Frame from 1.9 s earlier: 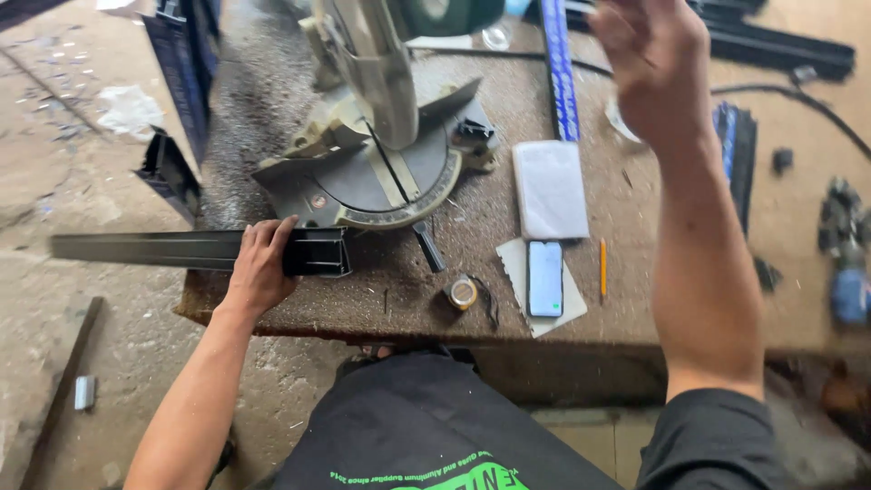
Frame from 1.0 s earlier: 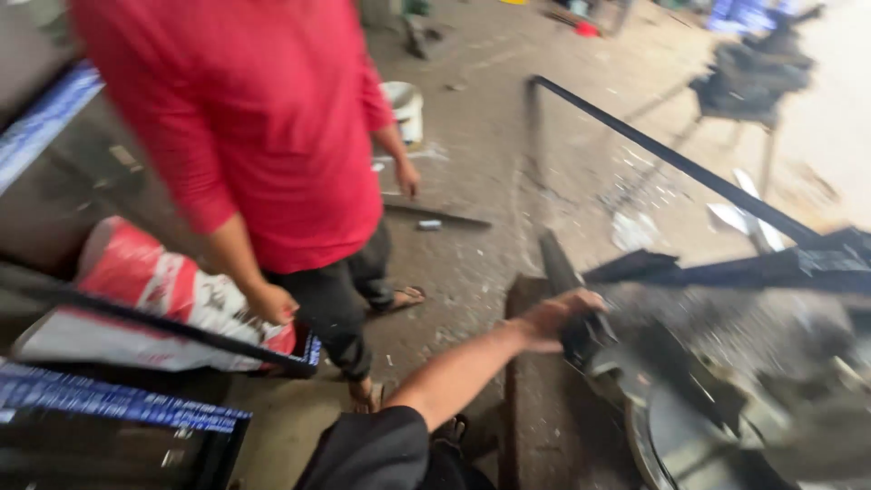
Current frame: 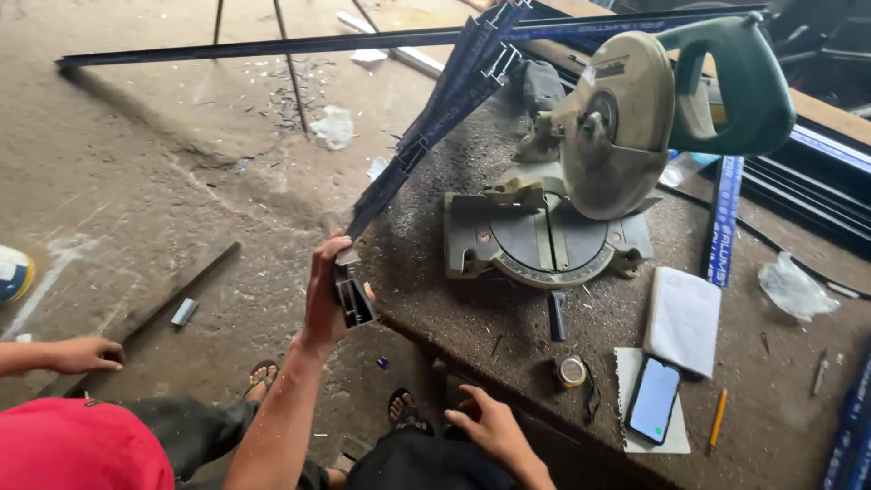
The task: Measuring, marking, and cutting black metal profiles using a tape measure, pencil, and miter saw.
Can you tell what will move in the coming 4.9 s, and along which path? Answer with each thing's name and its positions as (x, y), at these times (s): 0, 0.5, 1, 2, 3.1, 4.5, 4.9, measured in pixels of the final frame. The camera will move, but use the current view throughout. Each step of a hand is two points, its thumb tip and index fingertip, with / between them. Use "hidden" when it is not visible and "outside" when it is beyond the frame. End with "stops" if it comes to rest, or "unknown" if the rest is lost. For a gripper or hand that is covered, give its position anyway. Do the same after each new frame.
medium-length black metal profile: (348, 283) (320, 242) (381, 201) (751, 357) outside outside outside
yellow tape measure: (570, 372) (570, 372) (570, 372) (570, 372) (570, 372) outside outside
left hand: (370, 283)/(348, 244) (339, 257)/(320, 201) (391, 265)/(443, 239) (680, 399)/(730, 387) (585, 420)/(584, 403) outside outside/(845, 478)
right hand: (450, 414)/(461, 385) (497, 402)/(503, 382) (614, 387)/(613, 367) outside outside outside outside

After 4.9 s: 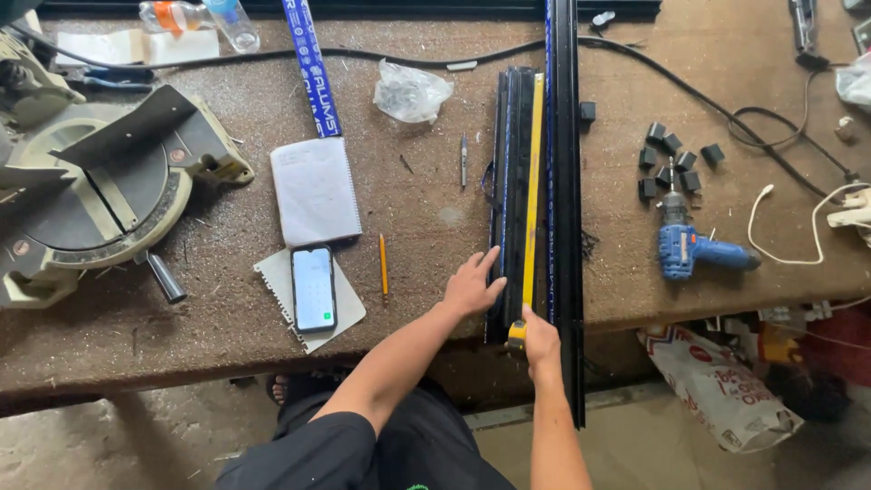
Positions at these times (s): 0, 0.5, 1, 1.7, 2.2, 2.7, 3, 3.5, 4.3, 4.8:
yellow tape measure: (517, 333) (518, 318) (507, 382) (502, 389) (502, 392) (500, 394) (499, 393) (509, 390) stops
right hand: (516, 304)/(515, 316) (518, 282)/(518, 297) (525, 347)/(518, 375) (522, 355)/(517, 380) stops

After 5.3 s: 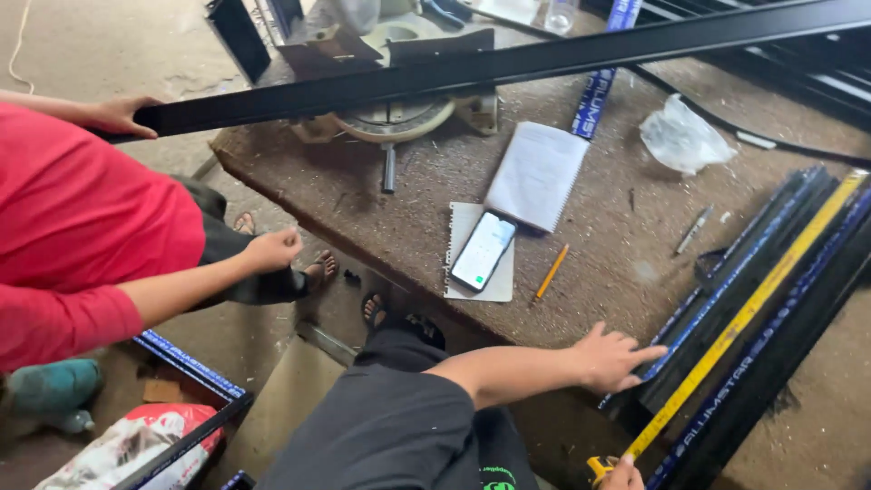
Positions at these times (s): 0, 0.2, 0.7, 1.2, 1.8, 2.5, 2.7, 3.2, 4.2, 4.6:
long black metal profile: (504, 65) (504, 65) (504, 65) (455, 59) (485, 72) (483, 81) (482, 78) (490, 108) (521, 112) (514, 112)
yellow tape measure: (603, 471) (598, 467) (582, 422) (488, 359) (426, 284) (411, 223) (407, 231) (398, 224) (358, 214) (352, 195)
left hand: (642, 382)/(668, 347) (581, 380)/(602, 352) (406, 236)/(410, 222) (307, 145)/(305, 89) (281, 130)/(297, 86) (238, 105)/(271, 109) (246, 94)/(261, 104) (268, 78)/(263, 86) (290, 90)/(276, 64) (340, 143)/(347, 133)
right hand: (632, 454)/(608, 458) (630, 453)/(602, 452) (616, 412)/(599, 402) (513, 338)/(506, 347) (450, 267)/(448, 276) (431, 197)/(435, 208) (428, 202)/(432, 216) (399, 191)/(418, 213) (361, 183)/(373, 203) (372, 170)/(369, 176)

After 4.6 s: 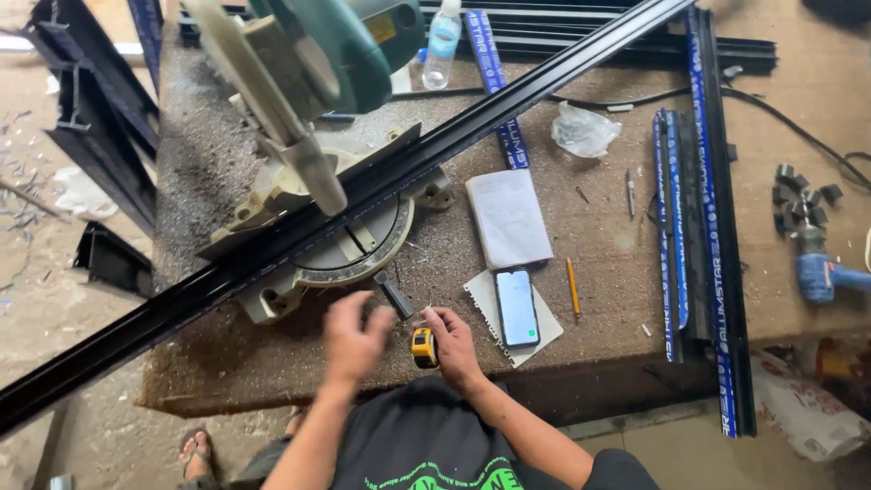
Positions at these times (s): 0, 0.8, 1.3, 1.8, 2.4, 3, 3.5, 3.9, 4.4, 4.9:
long black metal profile: (422, 157) (422, 157) (422, 157) (422, 157) (422, 157) (422, 157) (422, 157) (432, 161) (402, 184) (409, 192)
yellow tape measure: (425, 347) (336, 413) (480, 312) (484, 232) (479, 204) (337, 308) (255, 318) (239, 324) (231, 323) (209, 332)
small dark marking stub: (582, 195) (582, 195) (582, 195) (582, 195) (582, 195) (582, 195) (580, 192) (544, 243) (334, 264) (289, 239)
left hand: (387, 310)/(371, 291) (337, 431)/(329, 414) (481, 299)/(465, 312) (479, 222)/(474, 232) (466, 190)/(459, 205) (336, 281)/(329, 283) (261, 285)/(249, 294) (250, 285)/(241, 299) (235, 291)/(231, 302) (213, 301)/(198, 312)
right hand: (428, 312)/(422, 317) (729, 175)/(725, 176) (587, 165)/(586, 181) (693, 15)/(688, 22) (687, 7)/(681, 10) (619, 192)/(618, 191) (582, 191)/(587, 196) (544, 239)/(549, 229) (330, 269)/(329, 262) (284, 244)/(282, 236)

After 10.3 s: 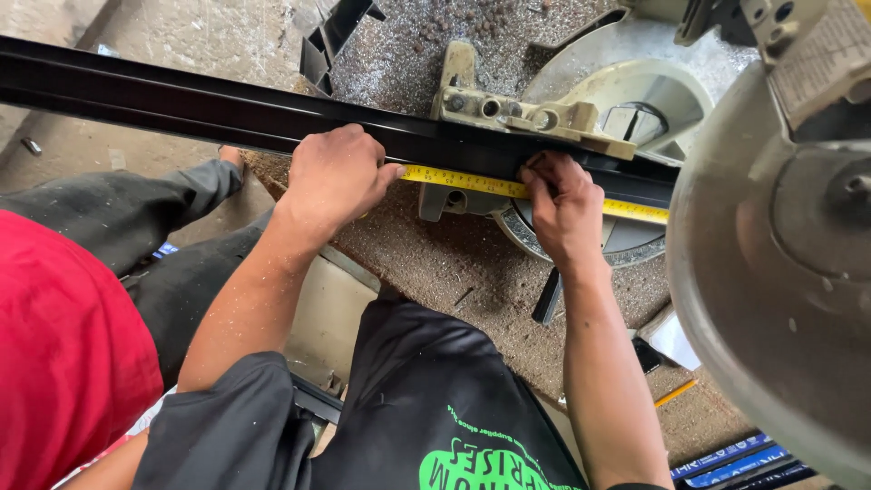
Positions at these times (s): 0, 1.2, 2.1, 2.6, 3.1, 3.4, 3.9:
long black metal profile: (640, 181) (730, 243) (730, 243) (734, 237) (760, 223) (692, 208) (463, 253)
yellow tape measure: (359, 201) outside (670, 470) outside outside hidden hidden
green and beige miter saw: (680, 150) (680, 150) (680, 150) (680, 150) (695, 163) (650, 162) (543, 122)
left hand: (391, 168)/(374, 175) outside/(647, 466) (456, 319)/(456, 308) (471, 180)/(484, 164) (491, 171)/(516, 162) (498, 176)/(511, 163) (521, 189)/(518, 167)
right hand: (522, 172)/(528, 170) outside/(648, 483) (678, 413)/(676, 427) unknown

